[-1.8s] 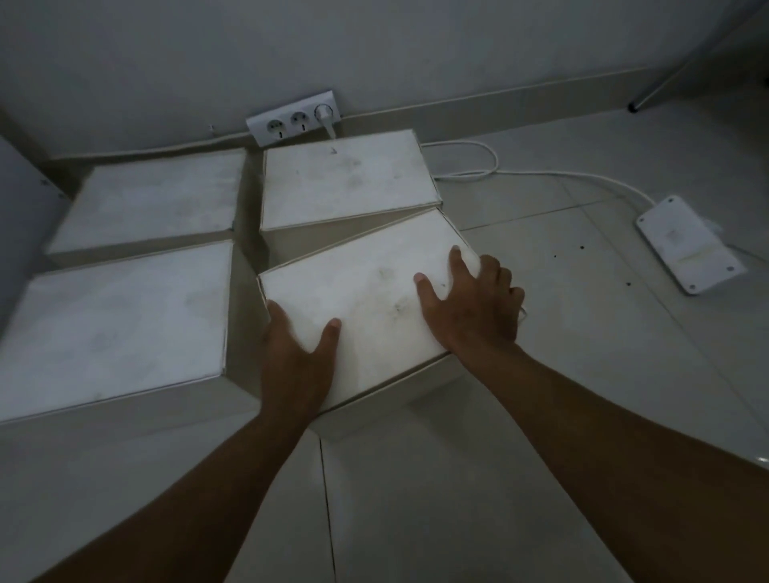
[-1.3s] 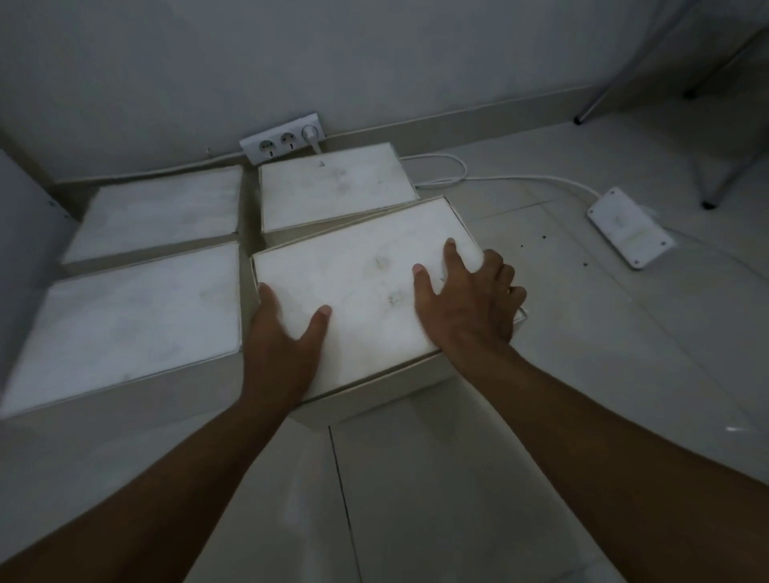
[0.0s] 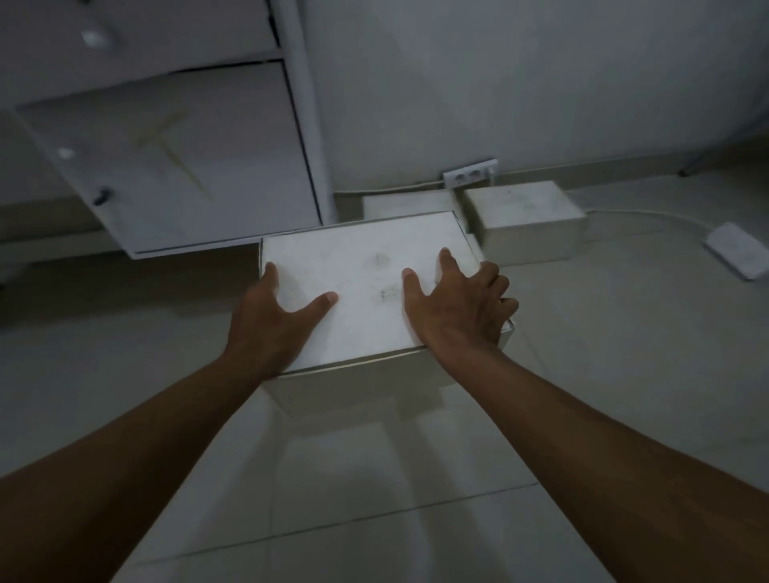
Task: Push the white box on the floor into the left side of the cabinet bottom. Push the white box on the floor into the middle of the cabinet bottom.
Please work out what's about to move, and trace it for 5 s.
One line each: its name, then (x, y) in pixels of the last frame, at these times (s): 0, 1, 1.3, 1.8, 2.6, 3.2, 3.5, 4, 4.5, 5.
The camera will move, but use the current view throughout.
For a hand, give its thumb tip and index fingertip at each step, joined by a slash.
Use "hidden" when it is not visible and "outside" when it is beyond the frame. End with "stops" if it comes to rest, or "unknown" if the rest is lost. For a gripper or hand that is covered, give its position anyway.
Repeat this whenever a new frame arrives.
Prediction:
white box: (375, 301) (257, 391) (254, 386) (259, 380) (242, 403) (275, 328) (284, 295) (291, 274) (292, 268) (289, 279)
left hand: (332, 289)/(266, 259) (226, 392)/(190, 369) (226, 370)/(198, 345) (229, 364)/(204, 345) (241, 484)/(224, 409) (280, 377)/(266, 330) (295, 337)/(281, 297) (298, 309)/(286, 273) (300, 300)/(287, 266) (361, 270)/(364, 268)
right hand: (411, 268)/(448, 251) (283, 372)/(313, 351) (231, 412)/(256, 376) (257, 426)/(257, 387) (257, 474)/(266, 411) (316, 380)/(304, 348) (315, 339)/(306, 303) (313, 310)/(312, 278) (312, 302)/(310, 270) (379, 285)/(385, 272)

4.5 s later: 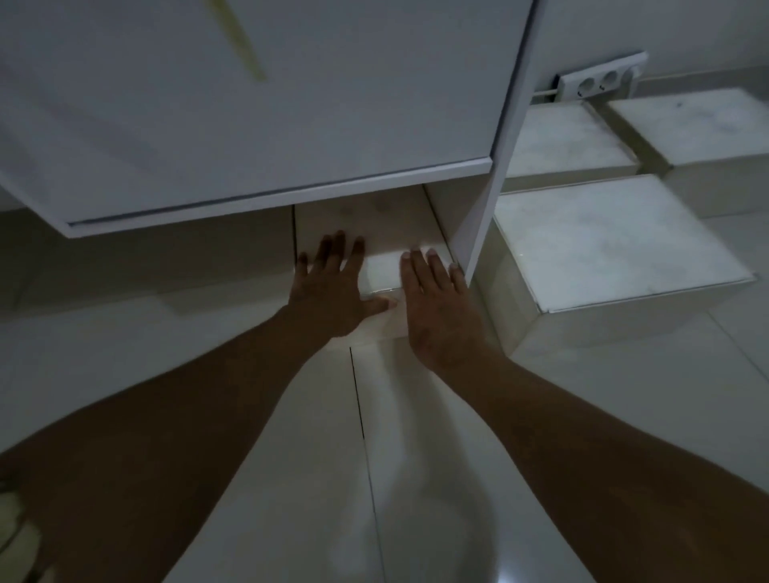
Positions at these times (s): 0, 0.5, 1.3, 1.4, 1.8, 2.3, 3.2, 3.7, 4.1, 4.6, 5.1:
white box: (373, 240) (366, 257) stops
white box: (613, 255) (613, 255) (613, 255) (613, 255) (605, 252) (665, 275) (602, 512) outside outside outside outside
left hand: (391, 297)/(358, 234) (582, 259)/(558, 249) (579, 239)/(529, 212) (577, 238)/(515, 215) (594, 244)/(512, 233) (644, 256)/(538, 223) (533, 508)/(378, 375) unknown
right hand: (414, 302)/(411, 245) (599, 286)/(600, 256) (685, 223)/(709, 196) (673, 225)/(702, 199) (670, 232)/(693, 214) (759, 255)/outside outside unknown

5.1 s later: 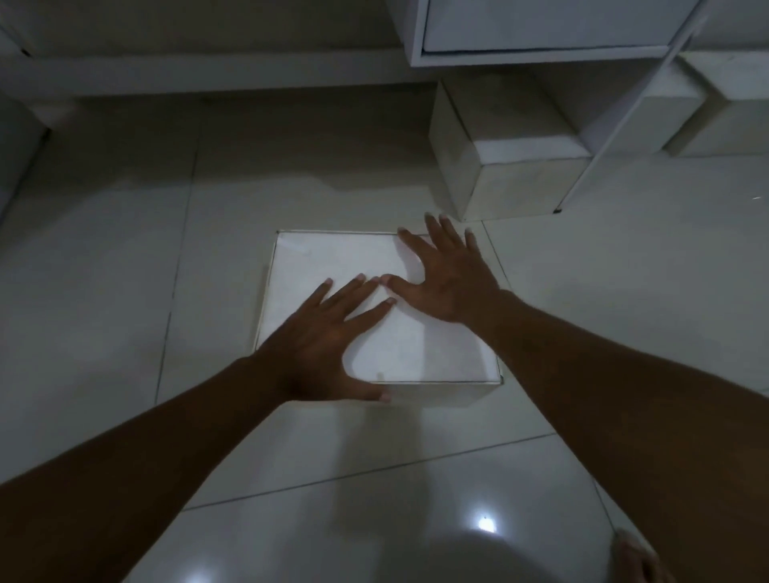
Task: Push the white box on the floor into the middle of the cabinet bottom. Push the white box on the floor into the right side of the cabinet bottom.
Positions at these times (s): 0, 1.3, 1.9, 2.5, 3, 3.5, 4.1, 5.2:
white box: (379, 313) (415, 258) (412, 198) (400, 166) (396, 160) (392, 153) (382, 151) (382, 151)
left hand: (390, 392)/(390, 291) (436, 340)/(416, 253) (423, 248)/(424, 202) (434, 204)/(415, 157) (430, 190)/(413, 143) (427, 181)/(412, 133) (506, 159)/(498, 139) outside
right hand: (385, 273)/(403, 226) (452, 328)/(463, 274) (450, 248)/(455, 202) (458, 199)/(499, 138) (462, 184)/(495, 142) (459, 178)/(492, 144) (544, 157)/(547, 136) outside

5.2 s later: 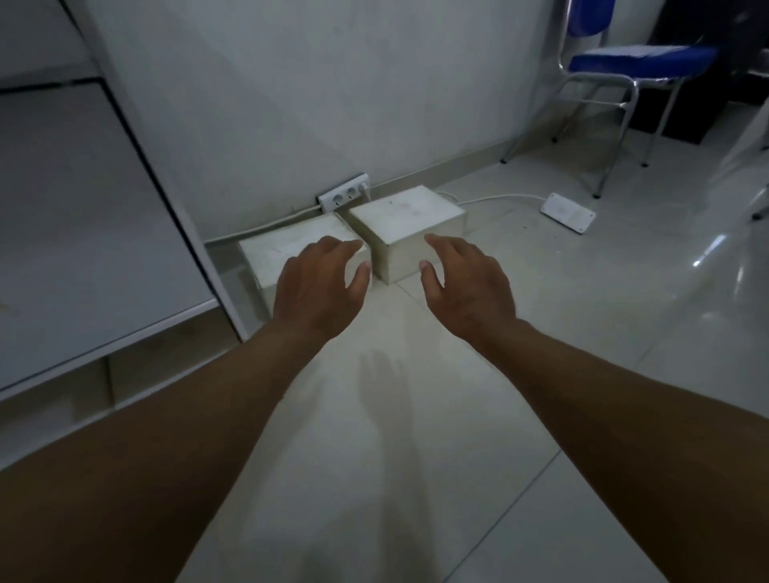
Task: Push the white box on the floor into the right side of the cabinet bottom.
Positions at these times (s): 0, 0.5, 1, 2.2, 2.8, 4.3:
white box: (406, 226) (406, 226) (406, 226) (398, 228) (408, 225) (432, 239)
left hand: (364, 264)/(354, 243) (437, 166)/(424, 155) (416, 161)/(405, 154) (396, 211)/(365, 204) (409, 207)/(370, 202) (436, 235)/(330, 184)
right hand: (427, 262)/(434, 233) (499, 176)/(500, 158) (461, 161)/(465, 150) (422, 199)/(435, 188) (429, 200)/(443, 187) (497, 214)/(530, 176)

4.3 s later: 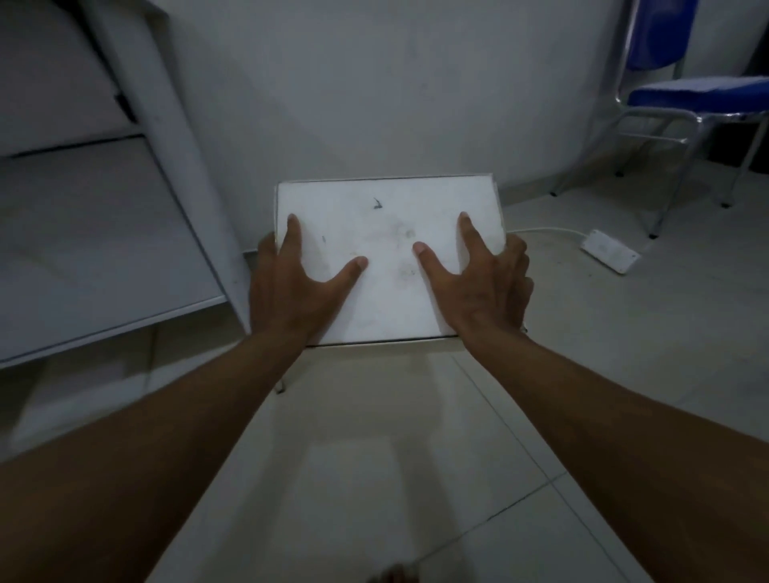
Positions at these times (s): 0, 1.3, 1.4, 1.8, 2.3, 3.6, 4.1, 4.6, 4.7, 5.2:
white box: (388, 262) outside outside outside outside outside outside outside outside outside
left hand: (362, 258)/(286, 211) outside outside outside outside outside outside outside outside outside
right hand: (420, 245)/(468, 214) outside outside outside outside outside outside outside outside outside

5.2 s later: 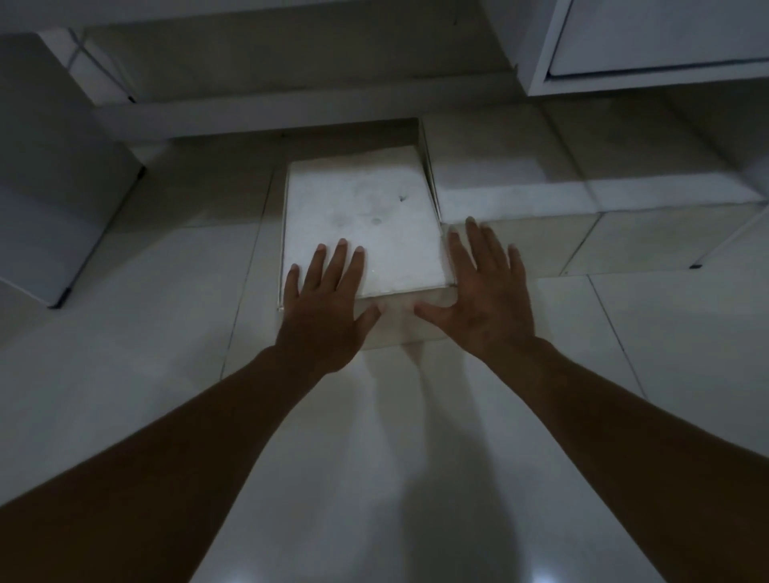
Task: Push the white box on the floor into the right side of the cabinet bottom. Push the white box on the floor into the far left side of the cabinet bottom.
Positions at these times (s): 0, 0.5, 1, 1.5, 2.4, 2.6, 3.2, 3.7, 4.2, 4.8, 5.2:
white box: (363, 234) (367, 201) (368, 186) (366, 182) (366, 182) (366, 182) hidden hidden hidden hidden hidden
left hand: (382, 303)/(358, 247) (376, 258)/(359, 206) (376, 238)/(359, 190) (390, 257)/(376, 212) outside unknown
right hand: (410, 303)/(453, 227) (406, 263)/(458, 187) (409, 242)/(457, 191) (443, 244)/(469, 199) unknown

